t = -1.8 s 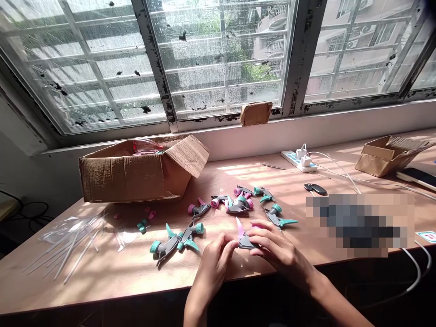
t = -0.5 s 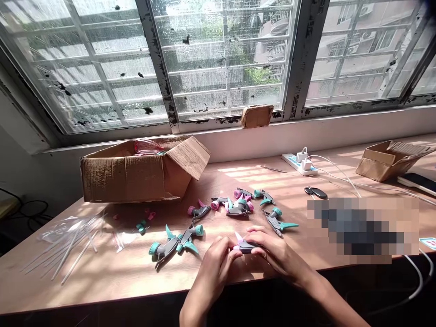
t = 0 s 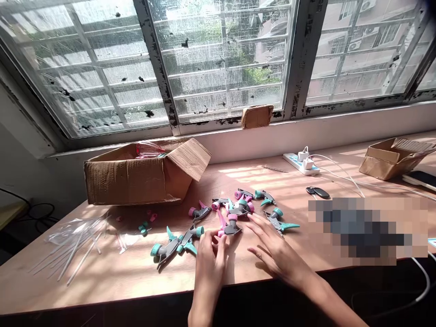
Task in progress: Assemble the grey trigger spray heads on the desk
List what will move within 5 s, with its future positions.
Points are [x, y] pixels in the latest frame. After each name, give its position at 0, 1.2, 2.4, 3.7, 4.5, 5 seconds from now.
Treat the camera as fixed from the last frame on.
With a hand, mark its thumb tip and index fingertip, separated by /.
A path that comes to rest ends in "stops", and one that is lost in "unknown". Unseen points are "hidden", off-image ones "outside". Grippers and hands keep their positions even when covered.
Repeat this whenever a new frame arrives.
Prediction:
grey spray head with pink trigger: [230, 228] [215, 236] stops
grey spray head with teal trigger: [276, 222] [277, 218] [272, 229] [264, 239] stops
left hand: [225, 235]/[224, 236] [155, 224]/[159, 235] [248, 236]/[252, 235] [249, 243]/[254, 239] [250, 238]/[254, 239] [249, 239]/[255, 239]
right hand: [252, 246]/[243, 223] [264, 231]/[262, 223] [275, 226]/[273, 225] [265, 241]/[261, 237] stops

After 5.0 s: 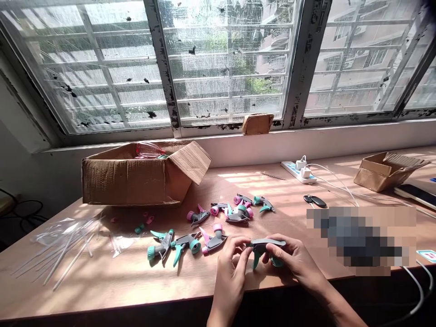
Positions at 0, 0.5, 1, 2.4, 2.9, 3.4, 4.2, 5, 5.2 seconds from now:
left hand: [250, 246]/[255, 246] [251, 247]/[250, 238] [250, 247]/[248, 237] [253, 251]/[254, 248] [256, 251]/[254, 249] [255, 253]/[259, 256] [254, 249]/[255, 244] [255, 250]/[256, 246] [251, 245]/[257, 254]

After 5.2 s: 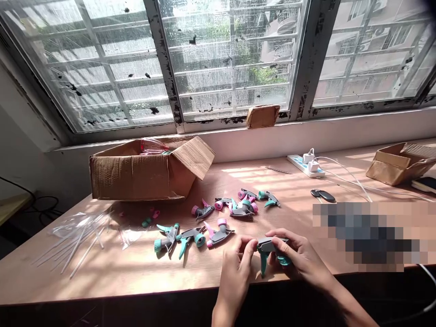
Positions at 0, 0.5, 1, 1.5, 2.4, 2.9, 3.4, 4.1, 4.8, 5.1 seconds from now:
grey spray head with teal trigger: [268, 246] [269, 244] [277, 246] [252, 229] [247, 224] stops
grey spray head with teal trigger: [269, 197] [269, 197] [269, 197] [269, 197] [269, 197] [269, 197] [271, 198] [287, 218] [272, 235] [271, 235]
small teal nozzle cap: [256, 245] [259, 245] [262, 245] [238, 231] [237, 219] stops
small teal nozzle cap: hidden hidden hidden hidden hidden [149, 226] [147, 224] [258, 242] stops
left hand: [255, 239]/[262, 249] [255, 239]/[256, 259] [264, 246]/[265, 255] [242, 231]/[241, 234] [158, 221]/[160, 217] [149, 232]/[153, 226] [148, 228]/[143, 226] [264, 246]/[258, 239] [262, 241]/[263, 240] [263, 244]/[264, 242]
right hand: [272, 239]/[265, 239] [273, 239]/[267, 238] [277, 235]/[267, 234] [273, 232]/[268, 221] [266, 239]/[260, 245] [266, 230]/[261, 229] [276, 207]/[266, 200] [289, 223]/[285, 211] [277, 235]/[271, 225] [278, 236]/[276, 212]

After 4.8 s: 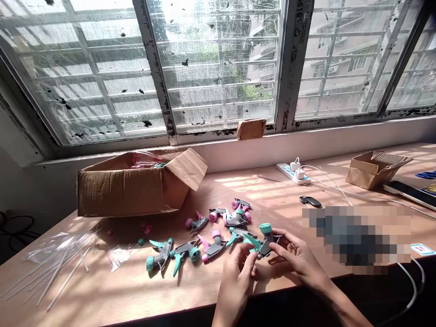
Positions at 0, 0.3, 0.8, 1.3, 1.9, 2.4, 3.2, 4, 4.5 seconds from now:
left hand: [257, 251]/[259, 250] [258, 253]/[259, 251] [250, 248]/[249, 246] [249, 248]/[252, 245] [256, 253]/[257, 247] [252, 249]/[252, 243] [249, 250]/[251, 247] [248, 244]/[250, 248] [250, 247]/[248, 243]
right hand: [271, 244]/[265, 234] [272, 244]/[269, 221] [266, 255]/[262, 233] [268, 258]/[267, 235] [271, 253]/[269, 229] stops

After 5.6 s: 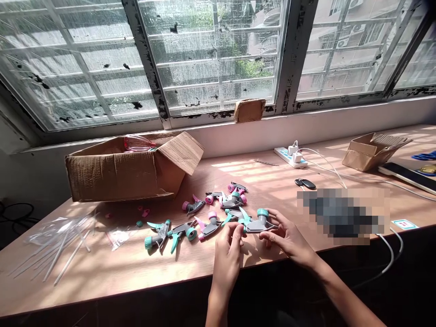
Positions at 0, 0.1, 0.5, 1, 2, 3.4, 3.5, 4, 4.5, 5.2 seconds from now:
left hand: [243, 226]/[246, 229] [244, 226]/[247, 229] [243, 226]/[245, 227] [243, 227]/[243, 225] [245, 228]/[246, 239] [247, 233]/[252, 240] [248, 233]/[252, 238] [244, 230]/[245, 247] [249, 236]/[251, 245] [243, 227]/[248, 244]

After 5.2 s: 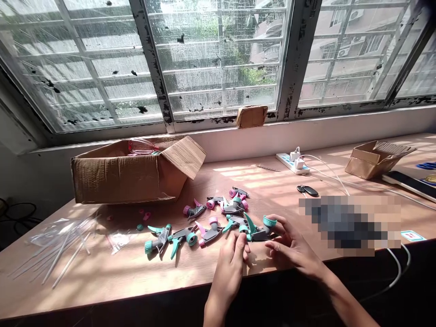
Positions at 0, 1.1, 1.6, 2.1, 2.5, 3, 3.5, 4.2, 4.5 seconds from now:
grey spray head with teal trigger: [261, 233] [231, 221] [202, 222] stops
grey spray head with teal trigger: [232, 208] [232, 208] [232, 208] [232, 208] [232, 208] [232, 208] [241, 221] [245, 242] [249, 241]
small teal nozzle cap: [248, 237] [223, 230] hidden hidden hidden hidden hidden hidden hidden
small teal nozzle cap: [140, 227] [140, 227] [140, 227] [140, 227] [140, 227] [141, 230] [194, 224] [229, 234] [234, 234]
left hand: [244, 235]/[249, 252] [227, 228]/[231, 243] [213, 226]/[217, 231] [193, 231]/[196, 231] [136, 231]/[140, 225] [137, 231]/[135, 230] [193, 231]/[191, 226] [232, 233]/[232, 229] [234, 235]/[236, 229]
right hand: [267, 244]/[265, 220] [266, 235]/[260, 220] [262, 240]/[256, 238] [263, 240]/[257, 241] [262, 241]/[257, 243] [242, 213]/[234, 201] [254, 231]/[247, 217] [259, 240]/[260, 256] [261, 238]/[268, 259]

